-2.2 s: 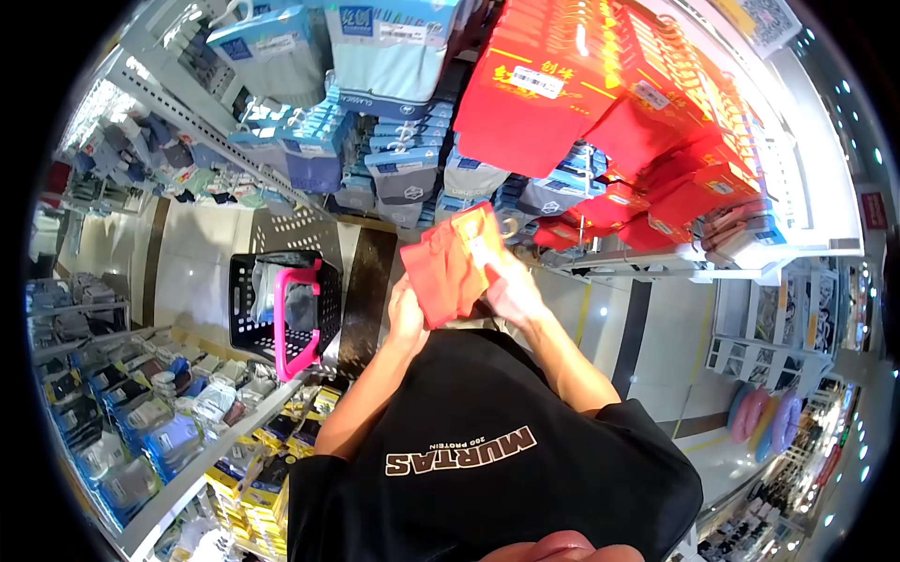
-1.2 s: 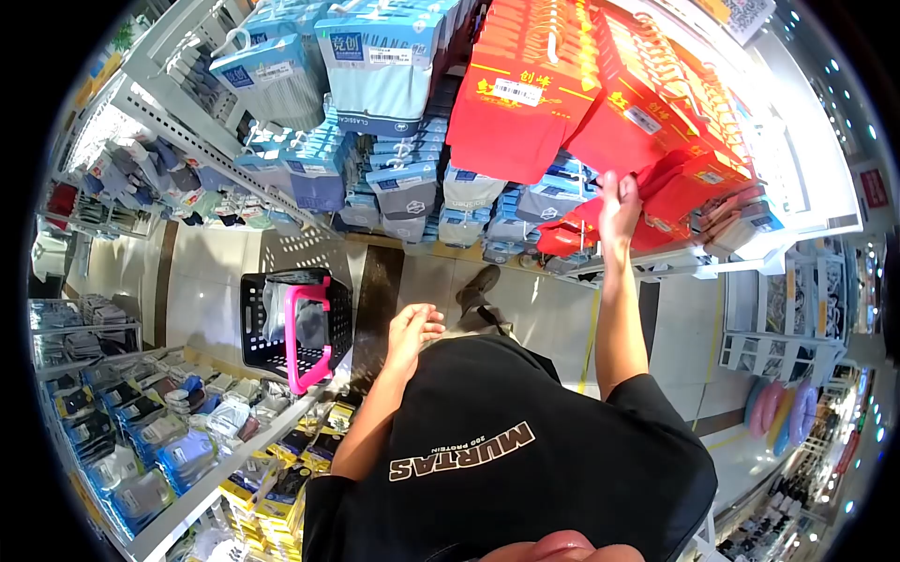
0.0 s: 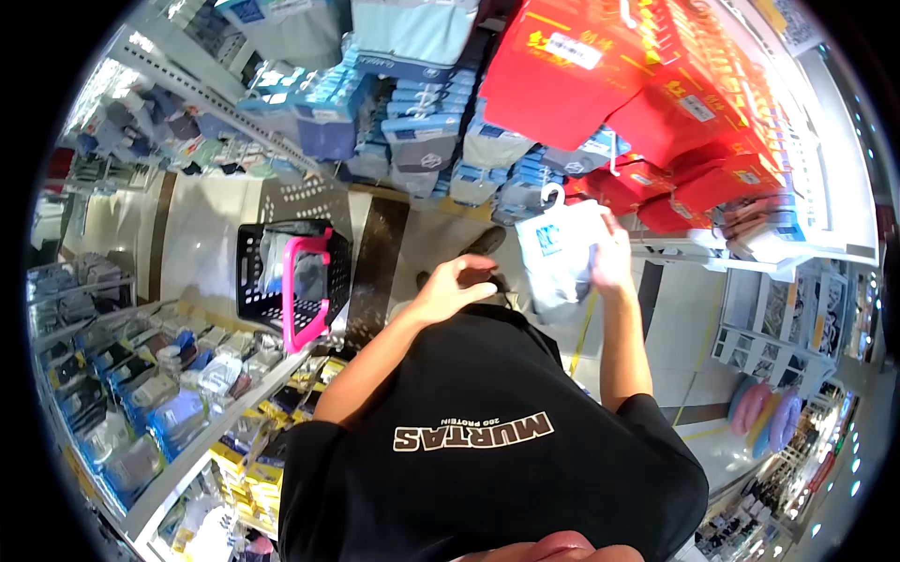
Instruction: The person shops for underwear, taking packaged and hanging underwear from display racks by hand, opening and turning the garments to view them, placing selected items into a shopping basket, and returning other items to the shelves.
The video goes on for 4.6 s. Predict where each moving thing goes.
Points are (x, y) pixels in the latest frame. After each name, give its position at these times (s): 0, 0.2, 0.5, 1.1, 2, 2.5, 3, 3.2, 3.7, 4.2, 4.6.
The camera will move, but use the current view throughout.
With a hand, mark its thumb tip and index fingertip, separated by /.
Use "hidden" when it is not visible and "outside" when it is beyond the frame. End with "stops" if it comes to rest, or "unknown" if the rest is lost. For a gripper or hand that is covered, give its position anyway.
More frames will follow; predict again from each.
gray underwear pack with hexagon logo: (558, 256) (488, 257) (430, 257) (457, 279) (450, 271) (440, 264) (419, 243) (433, 250) (444, 235) (455, 271) (596, 213)
left hand: (490, 286)/(492, 263) (476, 263)/(480, 255) (425, 245)/(431, 239) (441, 245)/(449, 259) (451, 260)/(449, 267) (435, 254)/(439, 248) (457, 261)/(454, 253) (492, 299)/(485, 277) (460, 262)/(441, 226) (453, 248)/(459, 247) (454, 258)/(458, 260)
right hand: (587, 219)/(582, 211) (518, 225)/(517, 216) (470, 263)/(472, 230) (475, 245)/(462, 253) (465, 253)/(461, 237) (463, 249)/(458, 235) (473, 238)/(466, 230) (469, 231)/(455, 234) (458, 251)/(458, 220) (476, 253)/(474, 233) (611, 214)/(615, 203)

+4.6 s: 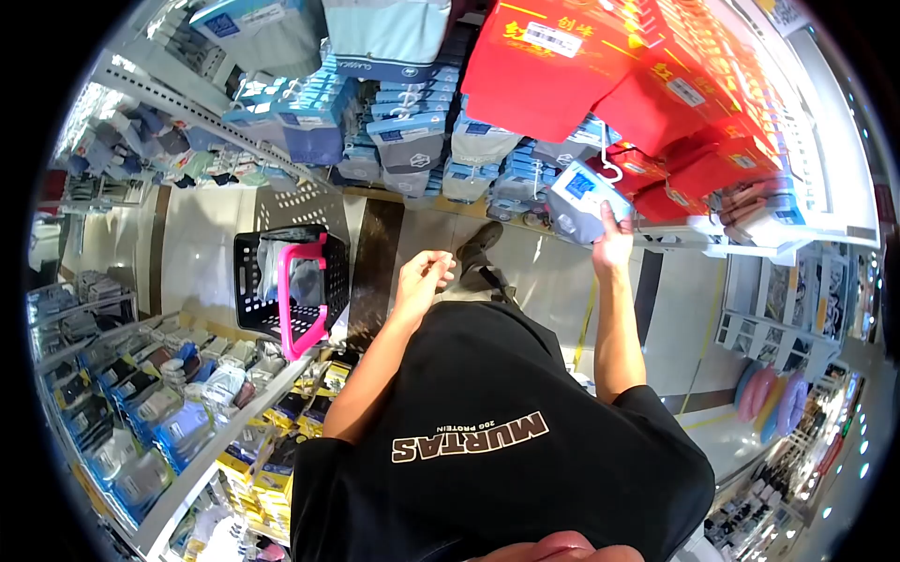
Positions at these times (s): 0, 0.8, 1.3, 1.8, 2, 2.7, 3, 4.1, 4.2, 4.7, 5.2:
gray underwear pack with hexagon logo: (586, 205) (543, 163) stops
off-white underwear pack with blue header: (484, 140) (484, 140) (479, 152) (480, 241) (469, 252) (433, 262) (448, 258) (418, 256) (425, 258) (454, 247) (490, 170)
left hand: (447, 257)/(451, 259) (439, 258)/(446, 260) (436, 263)/(443, 266) (471, 277)/(466, 255) (456, 265)/(462, 258) (431, 254)/(447, 257) (451, 264)/(454, 261) (423, 254)/(429, 250) (429, 256)/(427, 251) (455, 271)/(454, 252) (445, 265)/(450, 261)
right hand: (605, 205)/(608, 193) (514, 184)/(527, 174) (492, 156)/(497, 141) (504, 218)/(490, 213) (490, 221)/(475, 220) (440, 277)/(438, 254) (459, 248)/(451, 250) (441, 272)/(437, 262) (443, 272)/(437, 265) (482, 221)/(476, 211) (516, 156)/(521, 138)

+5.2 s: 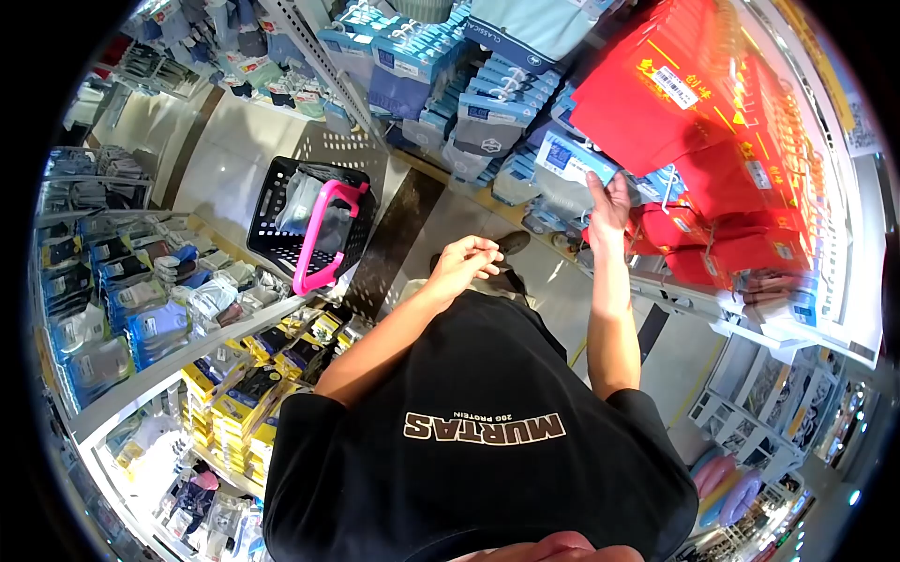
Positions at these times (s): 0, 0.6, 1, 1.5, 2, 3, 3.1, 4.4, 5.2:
off-white underwear pack with blue header: (571, 177) (559, 146) stops
red underwear pack with gold lettering: (645, 110) (645, 110) (646, 106) (657, 163) (499, 228) (484, 238) (480, 233) (483, 235) (675, 131)
left hand: (492, 251)/(495, 248) (489, 249)/(491, 248) (488, 246)/(491, 248) (488, 231)/(490, 221) (483, 216)/(491, 214) (483, 227)/(488, 223) (483, 228)/(486, 223) (477, 220)/(479, 214) (376, 199)/(364, 181)
right hand: (591, 174)/(600, 160) (645, 183)/(661, 174) (696, 135)/(719, 134) (722, 179)/(723, 162) (538, 210)/(561, 184) (498, 236)/(501, 214) (475, 261)/(491, 215) (531, 219)/(527, 213) (743, 164)/(750, 150)

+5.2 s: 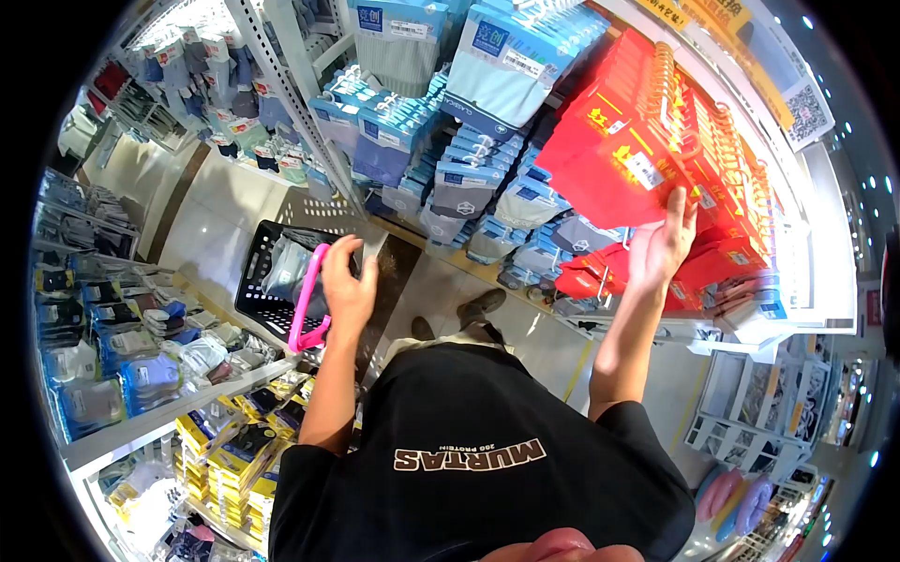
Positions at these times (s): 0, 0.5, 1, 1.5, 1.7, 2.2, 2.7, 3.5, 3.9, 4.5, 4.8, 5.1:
red underwear pack with gold lettering: (620, 176) (585, 152) (594, 162) stops
black shopping basket with pink handle: (297, 281) (283, 282) (268, 276) (258, 257) (257, 248) (241, 240) (236, 239) (241, 253) stops
gray underwear pack with hexagon logo: (464, 191) (464, 191) (464, 191) (464, 191) (464, 191) (464, 191) (447, 181) (330, 192) (332, 214) (351, 217) (362, 212) (366, 204)
left hand: (370, 259)/(358, 243) (319, 275)/(305, 267) (293, 269)/(281, 261) (258, 250)/(250, 249) (246, 242)/(239, 242) (221, 236)/(216, 242) (214, 230)/(210, 228) (287, 178)/(305, 164) (326, 175)/(327, 182) (349, 178)/(359, 187) (350, 198)/(357, 199) (357, 202)/(356, 208)
right hand: (681, 191)/(687, 177) (644, 159)/(647, 159) (562, 206)/(567, 200) (467, 205)/(501, 174) (459, 183)/(497, 160) (456, 175)/(492, 160) (448, 175)/(466, 181) (347, 167)/(367, 169) (354, 200)/(386, 193) (361, 192)/(357, 193) (381, 191)/(371, 191) (348, 203)/(365, 196)

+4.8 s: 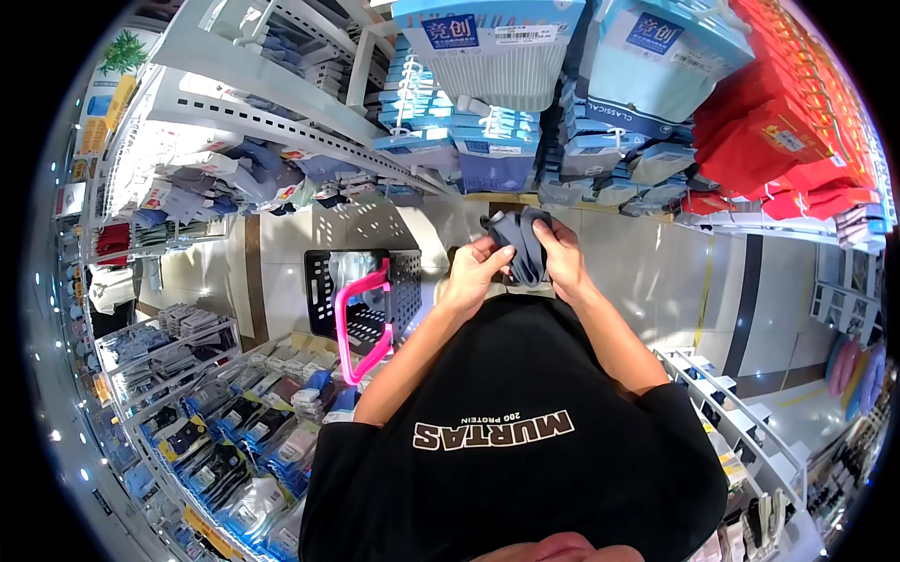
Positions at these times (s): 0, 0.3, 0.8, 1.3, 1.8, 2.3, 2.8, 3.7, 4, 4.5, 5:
gray underwear pack with hexagon logo: (520, 246) (524, 238) (529, 237) (543, 245) (618, 187) (602, 170) stops
light blue underwear pack with navy waistband: (655, 67) (655, 67) (655, 67) (655, 67) (655, 67) (655, 67) (655, 69) (555, 238) (523, 252) (511, 245) (504, 253)
left hand: (511, 247)/(513, 238) (519, 245)/(518, 250) (502, 233)/(520, 239) (534, 257)/(542, 248) (526, 268)/(529, 264) (509, 271)/(512, 271) (517, 268)/(520, 267) (539, 267)/(542, 255) (504, 244)/(514, 255) (500, 267)/(509, 258) (496, 258)/(504, 259)
right hand: (538, 222)/(522, 222) (518, 258)/(524, 234) (533, 259)/(535, 241) (569, 240)/(557, 236) (637, 190)/(638, 176) (641, 179)/(658, 171) (707, 82)/(742, 71) (588, 215)/(595, 190) (537, 263)/(534, 244) (526, 253)/(520, 244) (508, 280)/(512, 257)

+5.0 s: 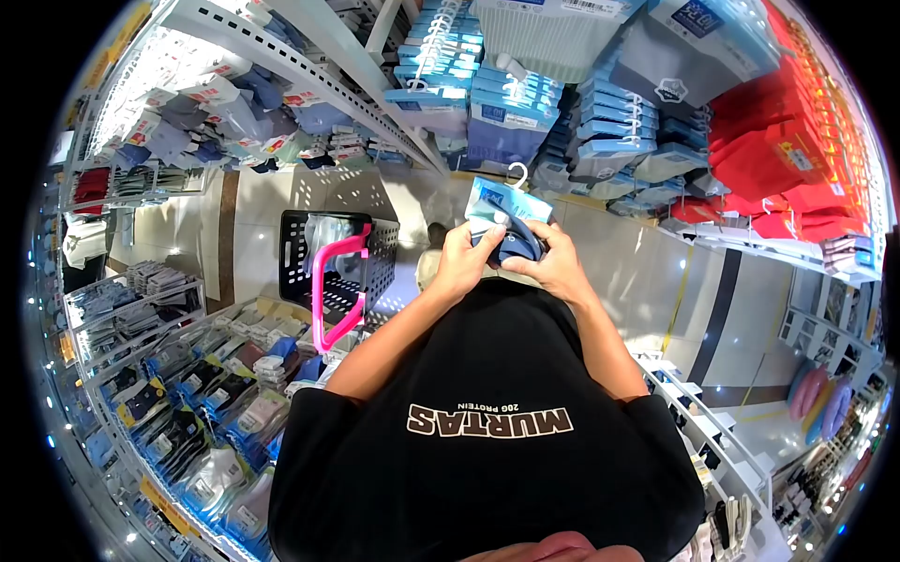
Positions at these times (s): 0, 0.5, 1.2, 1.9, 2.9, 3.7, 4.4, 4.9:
light blue underwear pack with navy waistband: (508, 222) (514, 224) (520, 213) (708, 81) (693, 68) stops
gray-green striped underwear pack: (548, 31) (548, 31) (548, 31) (548, 31) (548, 31) (528, 172) (521, 206) (514, 211)
left hand: (501, 226)/(507, 228) (509, 247)/(513, 241) (504, 248)/(512, 253) (515, 254)/(516, 258) (502, 252)/(503, 257) (521, 245)/(510, 191) (502, 221)/(515, 223) (494, 221)/(505, 221)
right hand: (510, 249)/(516, 228) (529, 234)/(526, 233) (526, 237)/(531, 216) (758, 109)/(762, 98) (587, 70)/(654, 30) (574, 139)/(580, 106) (518, 233)/(525, 209) (515, 245)/(522, 215)

